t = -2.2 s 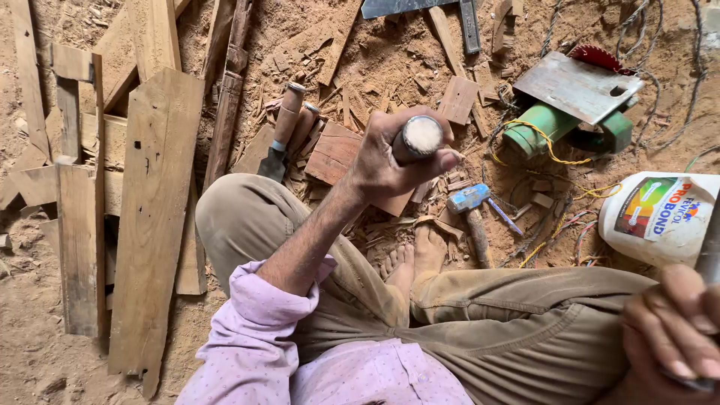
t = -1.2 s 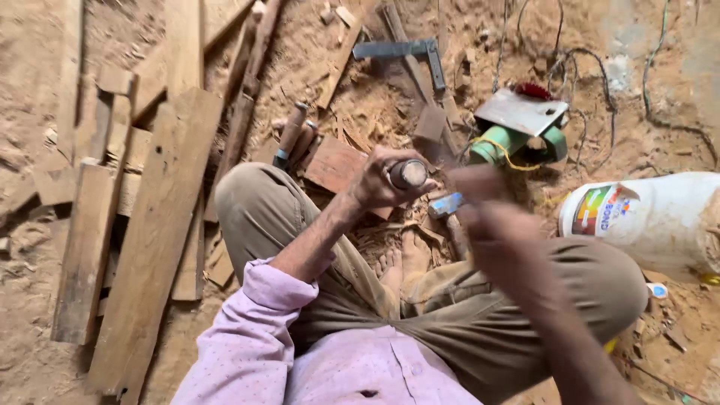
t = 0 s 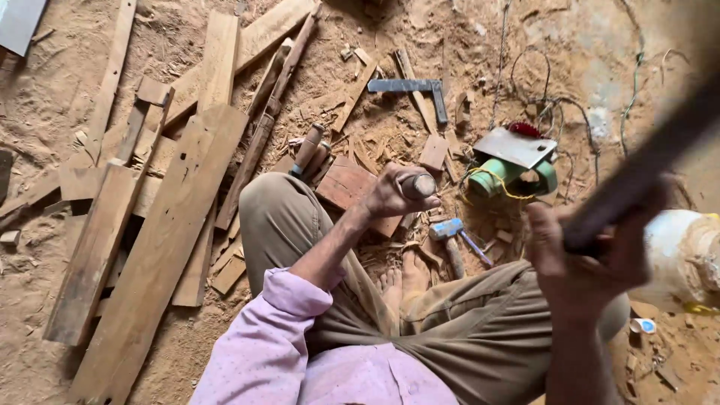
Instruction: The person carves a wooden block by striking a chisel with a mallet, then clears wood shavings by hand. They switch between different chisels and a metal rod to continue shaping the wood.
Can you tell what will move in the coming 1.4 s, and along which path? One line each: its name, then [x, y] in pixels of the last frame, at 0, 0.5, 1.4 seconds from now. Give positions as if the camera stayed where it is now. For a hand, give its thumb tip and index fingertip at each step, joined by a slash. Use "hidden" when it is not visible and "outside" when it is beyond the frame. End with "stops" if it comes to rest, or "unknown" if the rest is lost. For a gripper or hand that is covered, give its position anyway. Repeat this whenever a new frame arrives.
narrow chisel with dark wooden handle: [415, 188] [426, 180] [369, 221]
dark metal rod: [641, 163] [518, 140] [639, 214]
left hand: [437, 205]/[431, 191] [462, 184]/[461, 146] [385, 262]/[391, 257]
right hand: [528, 212]/[547, 204] [495, 242]/[534, 179] [651, 266]/[657, 273]

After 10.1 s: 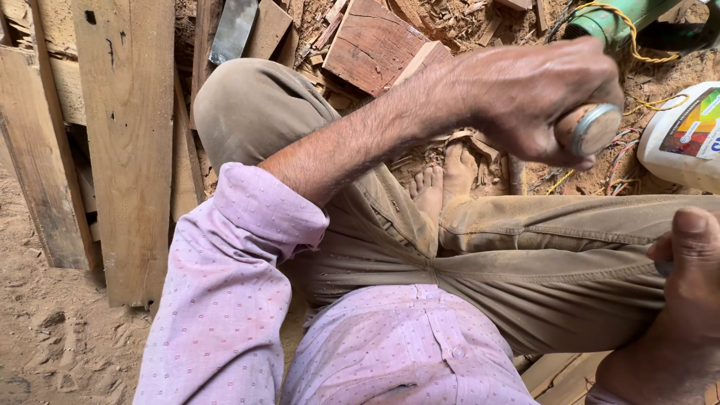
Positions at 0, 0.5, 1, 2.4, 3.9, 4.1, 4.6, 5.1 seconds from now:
chisel with metal-ringed brown handle: [585, 129] [584, 137] [573, 135] [528, 113] [551, 143] [570, 90] [583, 115] [580, 115]
dark metal rod: [666, 267] [695, 228] [626, 99] [549, 52] outside outside outside outside
left hand: [572, 161]/[583, 127] [574, 172]/[576, 134] [560, 168]/[596, 121] [542, 155]/[556, 122] [560, 172]/[566, 146] [584, 147]/[566, 122] [596, 177]/[595, 130] [587, 165]/[570, 130]
right hand: [693, 229]/[668, 253] [637, 227]/[630, 239] [578, 198]/[665, 151] [557, 192]/[605, 143] [617, 188]/outside [678, 204]/outside [677, 210]/[687, 225] [628, 207]/[698, 185]

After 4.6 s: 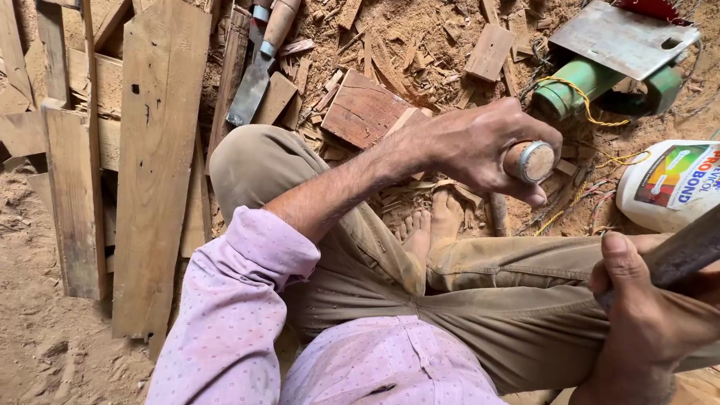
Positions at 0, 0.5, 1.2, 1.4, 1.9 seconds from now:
chisel with metal-ringed brown handle: [525, 161] [527, 161] [502, 160] [491, 154] [483, 154]
dark metal rod: [675, 256] [665, 180] [655, 130] [512, 136] [513, 141]
left hand: [540, 210]/[537, 173] [537, 202]/[522, 173] [509, 189]/[505, 173] [507, 192]/[512, 154] [491, 193]/[499, 168]
right hand: [612, 238]/[621, 250] [575, 237]/[624, 217] [554, 238]/[634, 212] [529, 234]/[558, 187] [527, 237]/[568, 201]

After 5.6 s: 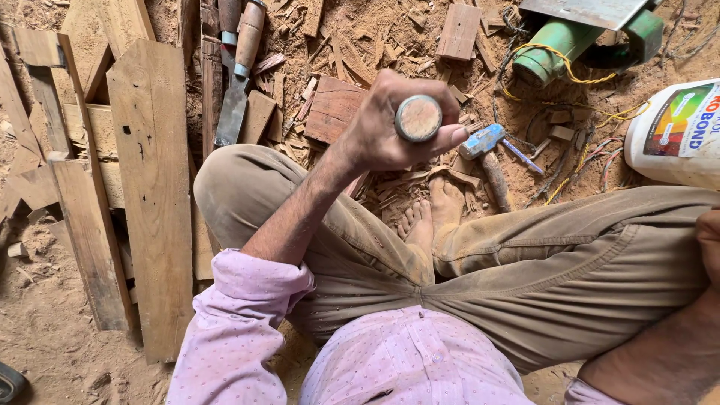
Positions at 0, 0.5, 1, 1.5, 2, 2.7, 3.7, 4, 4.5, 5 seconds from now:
chisel with metal-ringed brown handle: [417, 118] [422, 104] [417, 128] [423, 115] [424, 110] [428, 108] [425, 72] [424, 40] [420, 70] [412, 24]
dark metal rod: hidden [680, 116] [672, 98] [634, 94] [595, 97] [477, 83] [585, 84] [637, 89] [548, 74] [619, 77]
left hand: [459, 133]/[448, 127] [465, 127]/[450, 118] [454, 142]/[447, 132] [457, 135]/[450, 124] [463, 134]/[453, 123] [464, 137]/[459, 115] [459, 102]/[454, 89] [466, 83]/[458, 63] [454, 102]/[452, 83] [448, 54]/[446, 36]

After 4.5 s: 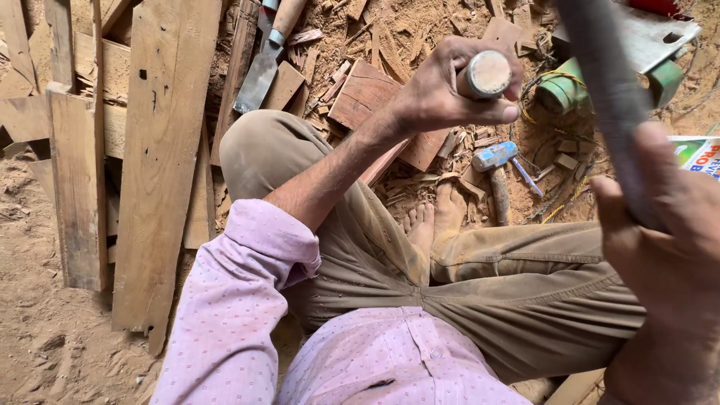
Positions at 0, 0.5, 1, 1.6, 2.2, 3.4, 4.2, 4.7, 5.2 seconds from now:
chisel with metal-ringed brown handle: [484, 75] [487, 29] [488, 90] [469, 121] [473, 125] [471, 47] [453, 128] [445, 130] [452, 140]
dark metal rod: [613, 101] [683, 114] [637, 109] [472, 92] [535, 98] [485, 96] [646, 90] [615, 100] [561, 108]
left hand: [513, 112]/[512, 93] [518, 65]/[516, 47] [515, 130]/[516, 107] [498, 155]/[509, 133] [494, 159]/[503, 134] [505, 84]/[496, 80] [491, 158]/[478, 144] [480, 153]/[475, 143] [478, 161]/[477, 148]
right hand: [597, 195]/[638, 145] [631, 201]/[680, 169] [603, 202]/[663, 154] [558, 206]/[552, 161] [544, 211]/[580, 160] [527, 204]/[537, 152] [580, 208]/[685, 136] [565, 230]/[657, 185] [558, 232]/[634, 187]

